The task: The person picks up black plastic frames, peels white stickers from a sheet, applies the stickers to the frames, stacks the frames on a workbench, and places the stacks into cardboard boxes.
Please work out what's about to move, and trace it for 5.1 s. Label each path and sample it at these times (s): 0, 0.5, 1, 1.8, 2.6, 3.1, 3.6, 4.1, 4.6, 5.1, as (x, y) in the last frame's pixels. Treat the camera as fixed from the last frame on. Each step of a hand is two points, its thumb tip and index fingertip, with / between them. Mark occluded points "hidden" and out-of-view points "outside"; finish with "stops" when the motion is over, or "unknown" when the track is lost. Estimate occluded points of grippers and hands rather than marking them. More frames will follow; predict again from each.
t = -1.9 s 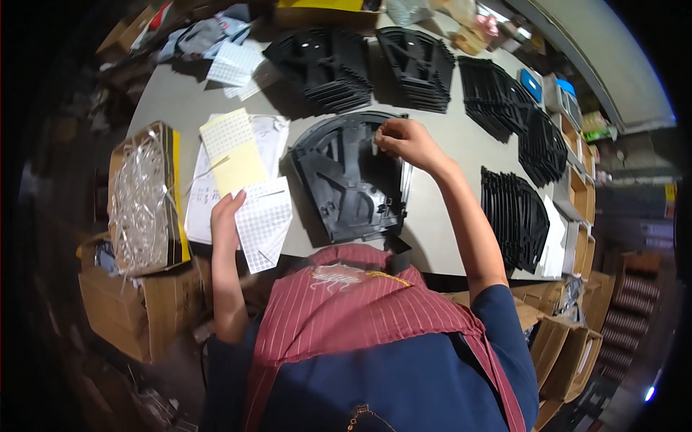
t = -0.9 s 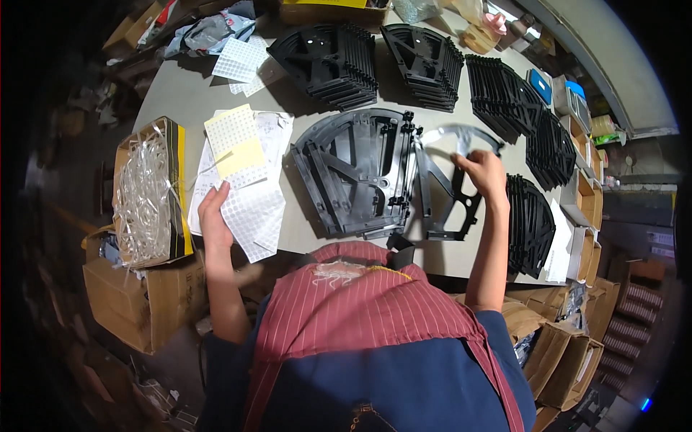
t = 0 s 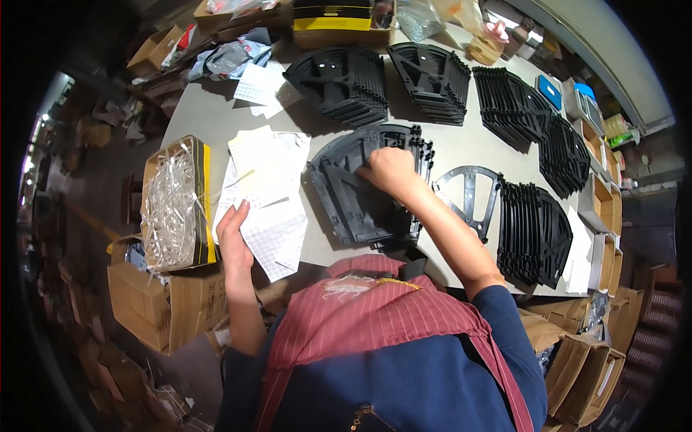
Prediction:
white sticker sheet: (275, 235) (281, 221) (330, 205) (329, 225) (298, 232) stops
black plastic frame: (360, 186) (458, 177) (461, 209) (462, 206) (462, 206) hidden hidden hidden hidden hidden
black plastic frame: hidden (362, 180) (362, 180) (362, 180) (362, 188) (466, 206) (462, 199) (462, 199) hidden hidden
black plastic frame: hidden hidden hidden hidden hidden (360, 189) (360, 189) (361, 183) (462, 204) (463, 201)
left hand: (243, 203)/(250, 195) (245, 184)/(254, 174) (316, 186)/(316, 181) (326, 201)/(325, 200) (280, 203)/(284, 203) (278, 201)/(282, 202) (278, 204)/(282, 206) stops
right hand: (359, 172)/(380, 164) (459, 167)/(471, 162) (462, 203)/(472, 194) (370, 209)/(358, 196) (380, 158)/(402, 155) (464, 191)/(479, 197) (358, 161)/(358, 155) (366, 173)/(383, 173) (444, 180)/(454, 180) (365, 156)/(366, 143)

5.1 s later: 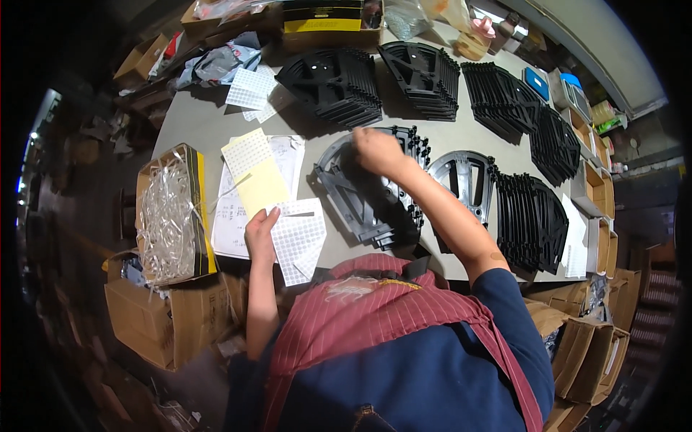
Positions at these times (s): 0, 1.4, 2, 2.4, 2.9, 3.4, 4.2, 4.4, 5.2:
white sticker sheet: (298, 238) (325, 226) (317, 228) (315, 227) (314, 227) (314, 229) (310, 218) (329, 212) (320, 225)
black plastic frame: hidden (375, 183) (375, 183) (374, 184) (457, 197) (463, 192) hidden hidden hidden
black plastic frame: hidden hidden hidden hidden (378, 183) (378, 183) (454, 195) (462, 192) (462, 192)
left hand: (275, 210)/(279, 213) (316, 208)/(312, 210) (288, 209)/(292, 215) (285, 207)/(289, 213) (283, 207)/(285, 215) (281, 209)/(285, 215) (275, 205)/(280, 209) (300, 195)/(303, 194) (288, 202)/(292, 207)
right hand: (362, 155)/(362, 142) (346, 205)/(338, 195) (382, 160)/(382, 160) (372, 176)/(393, 173) (454, 182)/(471, 181) (380, 150)/(385, 142) (453, 189)/(477, 194) (419, 192)/(430, 181) (378, 169)/(378, 162)

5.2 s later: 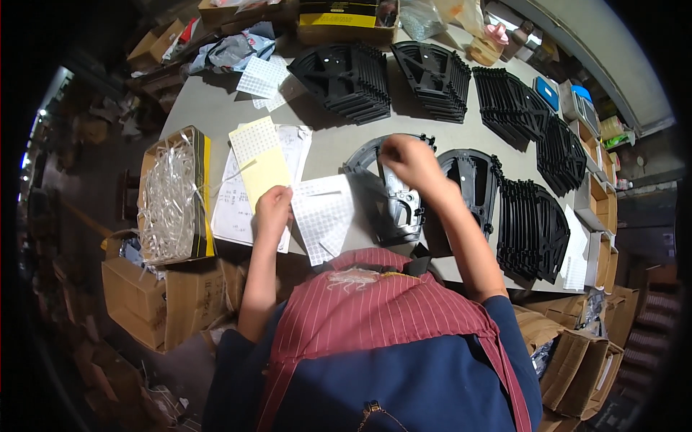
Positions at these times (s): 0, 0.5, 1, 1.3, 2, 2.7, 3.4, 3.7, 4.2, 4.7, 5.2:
white sticker sheet: (322, 216) (313, 217) (312, 215) (311, 215) (311, 212) (303, 206) (341, 223) (273, 203) (265, 170) stops
black plastic frame: (388, 186) (388, 183) (460, 192) (465, 190) (465, 190) hidden hidden hidden hidden hidden hidden
black plastic frame: hidden hidden (392, 184) (392, 184) (381, 185) (461, 190) stops
black plastic frame: hidden hidden hidden hidden hidden (372, 192) (372, 192) (372, 192) (372, 192) (370, 193) (386, 166)
left hand: (292, 191)/(296, 196) (280, 196)/(286, 203) (278, 196)/(284, 203) (277, 196)/(283, 203) (276, 196)/(282, 201) (277, 188)/(280, 187) (315, 199)/(321, 196) (239, 183)/(226, 175) (337, 208)/(327, 191) (323, 204)/(320, 193) (320, 182)/(324, 171)
right hand: (384, 164)/(385, 157) (387, 166)/(403, 164) (456, 175)/(476, 180) (412, 163)/(412, 154) (379, 173)/(387, 159) (460, 188)/(467, 176) (356, 193)/(355, 181) (377, 177)/(381, 172) (375, 190)/(382, 191) (355, 204)/(375, 191) (379, 197)/(397, 159)

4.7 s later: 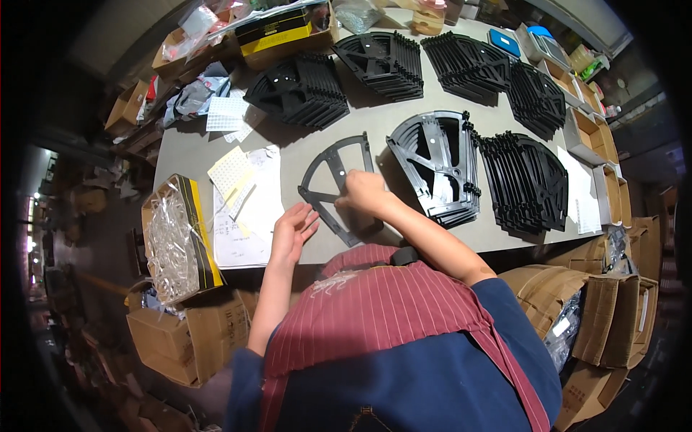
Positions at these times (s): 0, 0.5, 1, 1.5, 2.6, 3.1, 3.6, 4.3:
black plastic frame: (341, 189) (329, 158) (435, 154) (436, 151) (454, 157) (443, 155) (422, 154) (425, 151)
stack of black plastic frames: (436, 170) (436, 170) (436, 170) (431, 159) (441, 163) (433, 162) (417, 161) (418, 161)
left hand: (305, 212)/(303, 203) (289, 193)/(291, 182) (386, 186)/(379, 174) (397, 177)/(394, 169) (404, 174)/(401, 180) (410, 178)/(406, 175) (393, 181)/(390, 180) (379, 178)/(382, 178)
right hand: (337, 205)/(353, 187) (345, 190)/(348, 149) (432, 168)/(446, 157) (449, 150)/(462, 147) (464, 177)/(457, 174) (465, 177)/(470, 175) (447, 173)/(448, 170) (459, 180)/(453, 173)

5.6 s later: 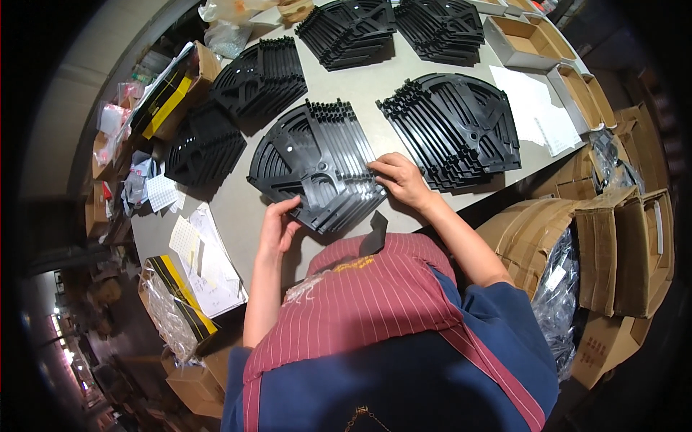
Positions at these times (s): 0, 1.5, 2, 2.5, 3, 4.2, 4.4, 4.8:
black plastic frame: (297, 166) (301, 168) (305, 169) (306, 172) (291, 174) (221, 223) (226, 230) (226, 230)
stack of black plastic frames: (316, 167) (318, 169) (321, 170) (321, 171) (309, 172) (246, 224) stops
stack of black plastic frames: (452, 131) (452, 131) (452, 131) (452, 131) (452, 131) (452, 131) (463, 131) (394, 133)
left hand: (294, 197)/(302, 195) (301, 190)/(312, 188) (302, 190)/(304, 186) (302, 193)/(304, 187) (207, 250)/(194, 249) (228, 219)/(219, 199) (256, 214)/(249, 194) (303, 177)/(305, 163)
right hand: (378, 179)/(371, 165) (379, 180)/(378, 170) (374, 160)/(382, 142) (349, 170)/(364, 140) (322, 177)/(339, 147) (439, 153)/(449, 130) (514, 130)/(525, 121) (433, 136)/(442, 101)

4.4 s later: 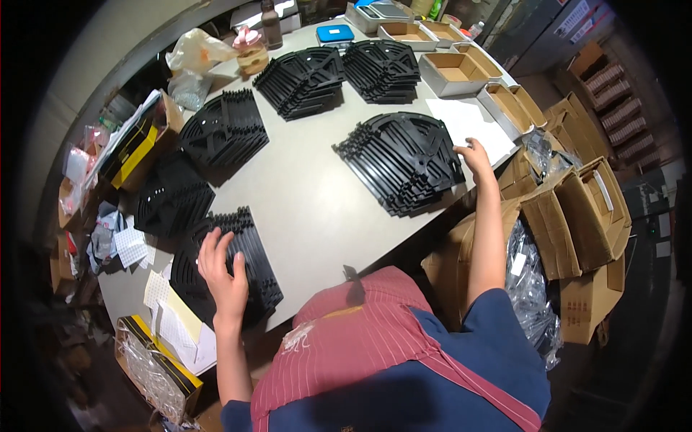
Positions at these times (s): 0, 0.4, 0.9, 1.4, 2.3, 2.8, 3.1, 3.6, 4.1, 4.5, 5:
stack of black plastic frames: (403, 162) (346, 173) (297, 193) (301, 190) (296, 200) stops
white sticker sheet: (487, 135) (487, 135) (487, 135) (476, 118) (298, 216) (291, 266) (301, 254) (309, 242) (309, 242) (298, 246) (303, 244)
black plastic frame: hidden hidden hidden hidden (308, 187) (308, 187) (308, 187) (308, 187) (315, 180) (373, 133) (369, 156)
left hand: (237, 258)/(228, 240) (276, 219)/(276, 207) (337, 204)/(320, 177) (337, 197)/(330, 175) (294, 234)/(294, 221) (284, 260)/(283, 248) (293, 251)/(295, 238) (300, 238)/(299, 232) (296, 240)/(294, 232) (284, 241)/(283, 237) (296, 236)/(299, 233)
right hand: (449, 150)/(457, 140) (381, 169)/(384, 138) (443, 140)/(451, 129) (475, 118)/(474, 116) (338, 194)/(327, 173) (294, 240)/(289, 235) (305, 233)/(302, 228) (304, 163)/(304, 158) (307, 177)/(316, 164) (367, 133)/(377, 118) (308, 218)/(298, 208)

